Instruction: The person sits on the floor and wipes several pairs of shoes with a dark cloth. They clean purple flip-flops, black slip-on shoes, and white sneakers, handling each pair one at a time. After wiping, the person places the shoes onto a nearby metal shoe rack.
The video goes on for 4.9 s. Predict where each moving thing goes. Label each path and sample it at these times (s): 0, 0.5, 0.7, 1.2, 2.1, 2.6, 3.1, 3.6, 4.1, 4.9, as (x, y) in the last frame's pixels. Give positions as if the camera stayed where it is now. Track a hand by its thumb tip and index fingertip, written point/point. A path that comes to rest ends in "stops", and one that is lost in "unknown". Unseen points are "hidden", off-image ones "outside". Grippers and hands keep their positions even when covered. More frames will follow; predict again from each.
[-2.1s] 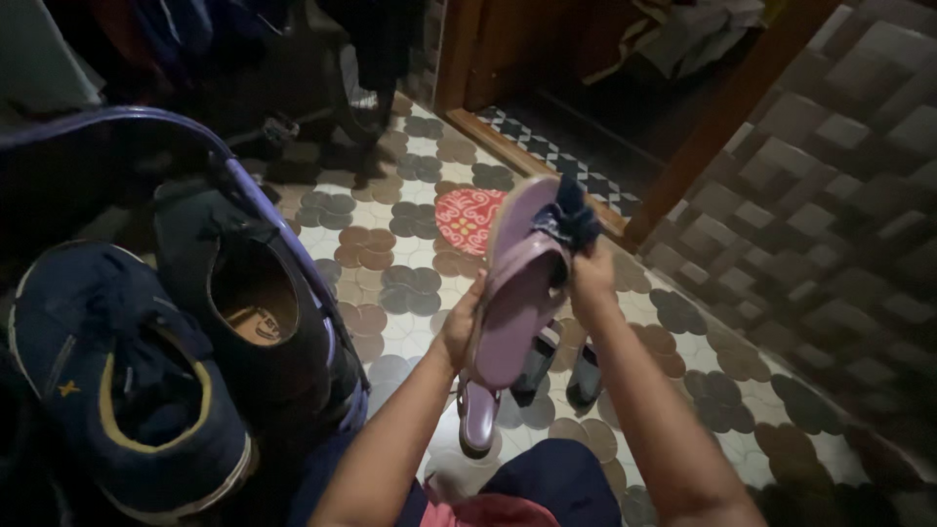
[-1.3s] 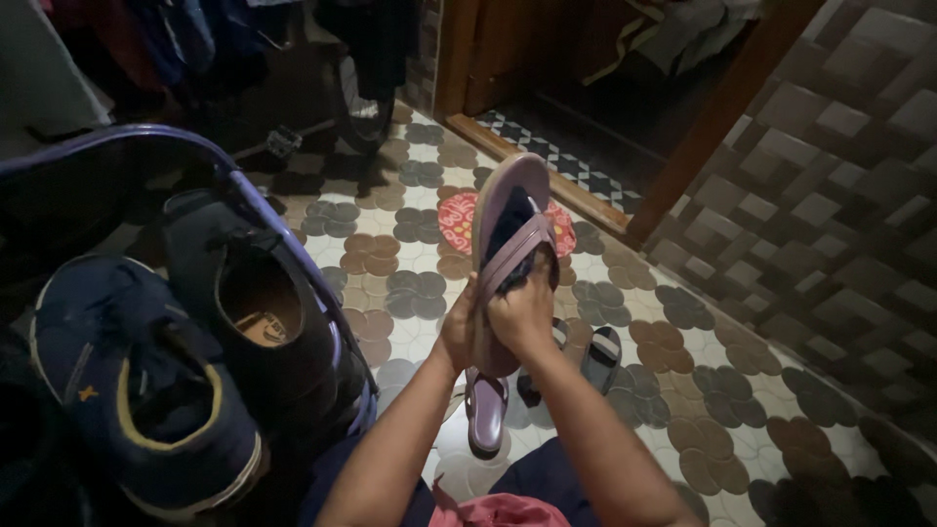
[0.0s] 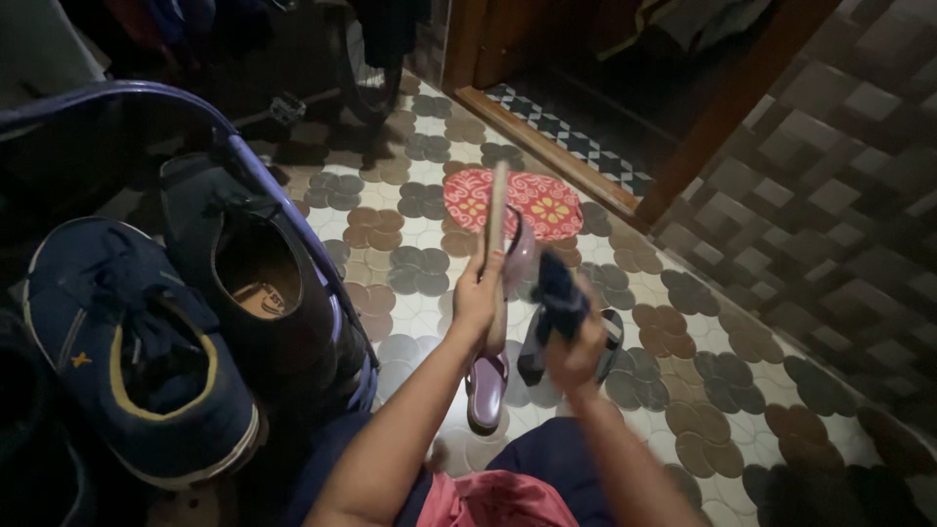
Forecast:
dark cloth: (559, 297) (565, 182) (591, 179) (589, 228) (552, 279) (530, 326) (500, 298) (495, 297) (514, 362) (547, 369)
purple flip-flop: (502, 256) (531, 269) (539, 263) (538, 251) (499, 248) (495, 252) (476, 230) (470, 233) (468, 267) (403, 343)
left hand: (499, 253)/(500, 243) (516, 271)/(521, 255) (515, 271)/(526, 253) (504, 259)/(519, 249) (460, 243)/(499, 241) (464, 236)/(502, 236) (484, 247)/(452, 216) (478, 249)/(450, 231) (439, 249)/(468, 247) (431, 284)/(427, 279)
right hand: (555, 315)/(558, 292) (573, 199)/(553, 173) (597, 202)/(592, 164) (586, 236)/(572, 228) (543, 312)/(546, 290) (516, 364)/(517, 325) (476, 349)/(488, 306) (496, 342)/(491, 309) (535, 389)/(523, 374) (556, 373)/(540, 377)

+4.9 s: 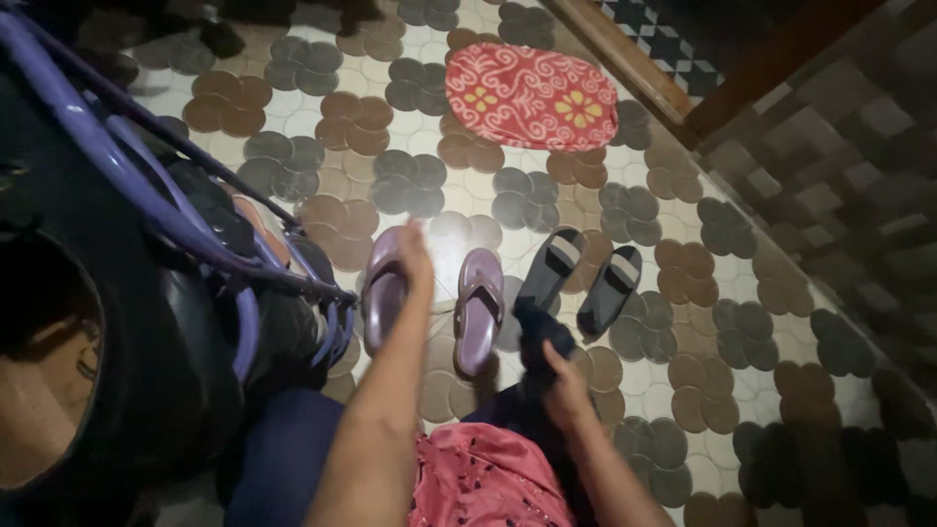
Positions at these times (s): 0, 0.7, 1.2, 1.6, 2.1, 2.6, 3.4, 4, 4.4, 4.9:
dark cloth: (540, 337) (595, 279) (615, 343) (572, 334) (537, 357) (564, 305) (519, 292) (458, 448) (577, 306) (590, 213)
purple flip-flop: (477, 310) (477, 310) (477, 310) (477, 310) (461, 315) (484, 255) (491, 298) (428, 245) (471, 275) (471, 277)
left hand: (416, 223)/(413, 213) (537, 292)/(553, 316) (459, 297)/(443, 279) (577, 286)/(582, 277) (467, 315)/(448, 297) (514, 259)/(501, 244) (485, 328)/(515, 281) (344, 260)/(448, 238) (416, 274)/(515, 278) (420, 292)/(505, 279)
right hand: (549, 345)/(531, 344) (620, 260)/(609, 277) (611, 345)/(641, 332) (560, 357)/(571, 329) (548, 385)/(544, 361) (533, 325)/(567, 297) (531, 363)/(517, 306) (457, 491)/(454, 452) (582, 383)/(573, 305) (619, 210)/(615, 177)

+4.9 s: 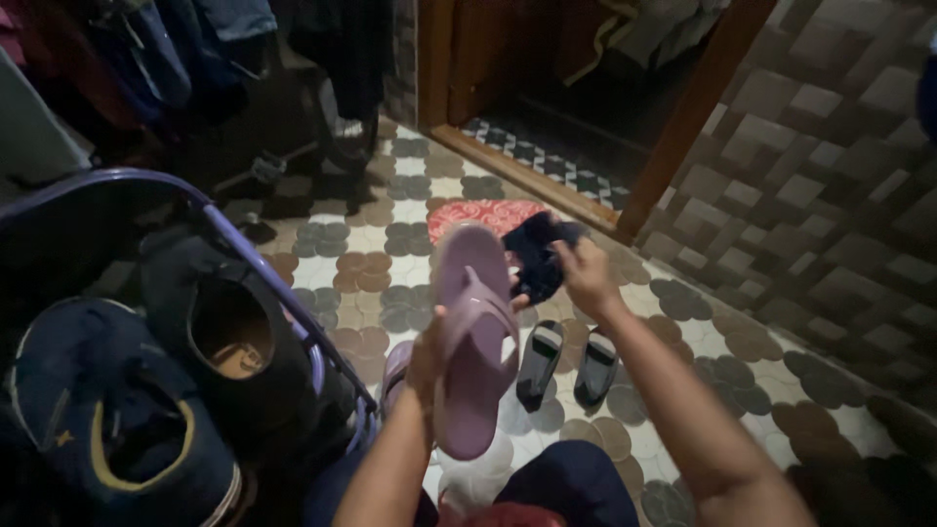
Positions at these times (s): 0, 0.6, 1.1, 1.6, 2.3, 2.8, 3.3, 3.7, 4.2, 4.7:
dark cloth: (537, 252) (506, 291) (479, 272) (469, 327) (487, 293) (504, 335) (471, 288) (492, 389) (471, 395) (505, 261)
purple flip-flop: (473, 340) (463, 328) (472, 315) (430, 286) (448, 322) (451, 321) (479, 330) (430, 305) (442, 314) (475, 331)
left hand: (434, 306)/(489, 298) (426, 299)/(461, 286) (463, 291)/(442, 255) (426, 279)/(426, 257) (410, 298)/(449, 271) (410, 289)/(451, 274) (447, 296)/(474, 278) (417, 282)/(401, 258) (435, 286)/(399, 264) (496, 303)/(440, 265)
right hand: (554, 245)/(547, 227) (512, 322)/(502, 315) (482, 299)/(481, 272) (466, 367)/(460, 344) (484, 318)/(497, 313) (502, 341)/(512, 351) (473, 315)/(475, 282) (511, 403)/(493, 374) (496, 411)/(465, 386) (514, 279)/(502, 253)

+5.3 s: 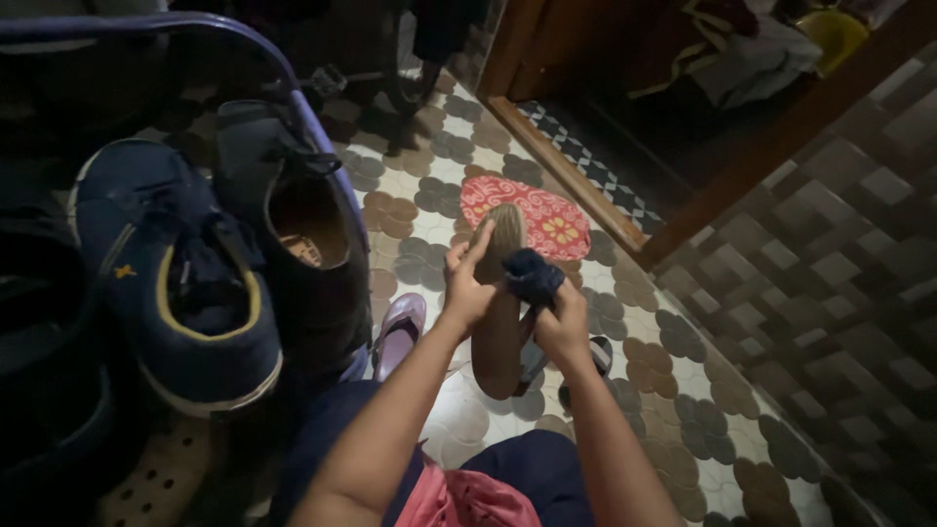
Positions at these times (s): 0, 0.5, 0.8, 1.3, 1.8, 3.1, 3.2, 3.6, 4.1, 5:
dark cloth: (533, 277) (502, 323) (503, 362) (596, 291) (570, 341) (514, 367) (489, 374) (463, 397) (500, 391) (404, 439)
purple flip-flop: (398, 334) (398, 334) (398, 334) (398, 334) (398, 334) (398, 334) (408, 318) (408, 322) (433, 306) hidden
purple flip-flop: (499, 302) (483, 272) (475, 283) (488, 324) (479, 306) (496, 329) (490, 334) (471, 353) (470, 385) (374, 480)
left hand: (510, 282)/(490, 223) (486, 245)/(467, 226) (444, 232)/(460, 232) (454, 248)/(511, 251) (419, 235)/(472, 229) (419, 298)/(387, 306) (416, 318)/(403, 328) (416, 365)/(402, 351) (440, 348)/(433, 352) (259, 483)/(249, 493)
right hand: (543, 306)/(525, 276) (502, 345)/(492, 319) (509, 388)/(495, 386) (600, 328)/(611, 295) (538, 346)/(542, 326) (503, 381)/(506, 368) (490, 388)/(492, 376) (462, 419)/(474, 394) (488, 397)/(508, 394) (402, 461)/(407, 461)

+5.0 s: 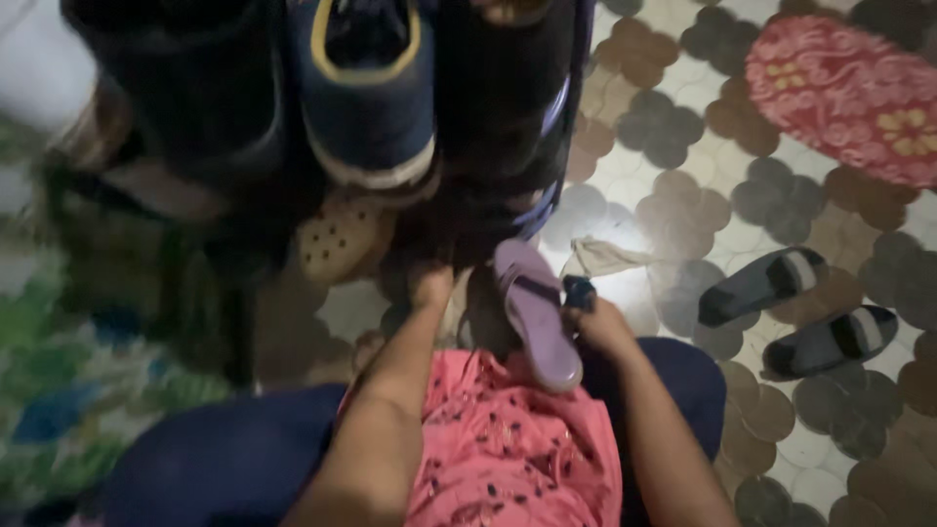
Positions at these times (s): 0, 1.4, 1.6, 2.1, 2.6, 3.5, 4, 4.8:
dark cloth: (578, 294) (517, 261) (507, 260) (521, 279) (709, 264) (715, 262) (688, 308) (800, 146)
purple flip-flop: (536, 313) (478, 282) (467, 280) hidden hidden hidden hidden hidden
black slip-on shoe: (761, 285) (761, 285) (761, 285) (761, 285) (761, 285) (671, 280) (700, 198) (733, 182)
left hand: (447, 264)/(438, 268) (461, 259)/(450, 257) (463, 276)/(451, 266) (472, 242)/(458, 237) (475, 238)/(462, 236) (568, 211)/(561, 207) (730, 123)/(749, 168) (736, 110)/(803, 146)
right hand: (568, 311)/(571, 315) (504, 276)/(517, 262) (495, 275)/(511, 259) (518, 297)/(525, 280) (680, 264)/(710, 265) (703, 276)/(741, 265) (671, 316)/(695, 292) (725, 214)/(767, 148)

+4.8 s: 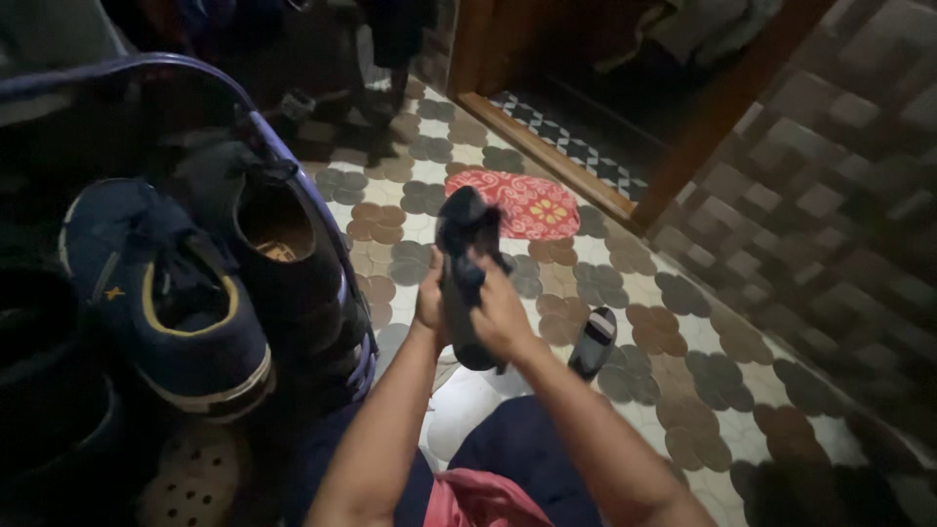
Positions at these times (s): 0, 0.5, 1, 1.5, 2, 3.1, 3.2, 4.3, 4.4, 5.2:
dark cloth: (477, 249) (502, 169) (486, 309) (447, 293) (540, 298) (539, 248) (436, 215) (546, 303) (513, 296) (459, 327)
black slip-on shoe: (467, 281) (472, 294) (448, 265) (421, 251) (414, 273) (428, 274) (434, 286) (434, 263) (436, 261) (456, 253)
left hand: (434, 248)/(480, 247) (429, 249)/(470, 236) (420, 244)/(447, 240) (403, 242)/(432, 237) (363, 237)/(432, 237) (402, 242)/(432, 245) (404, 244)/(434, 243) (366, 247)/(445, 233) (373, 247)/(451, 233) (413, 256)/(466, 241)
right hand: (473, 304)/(463, 259) (487, 224)/(493, 218) (488, 323)/(496, 310) (461, 350)/(444, 319) (549, 305)/(543, 296) (532, 264)/(543, 243) (451, 246)/(451, 204) (524, 322)/(538, 305) (498, 325)/(507, 302) (430, 349)/(457, 313)

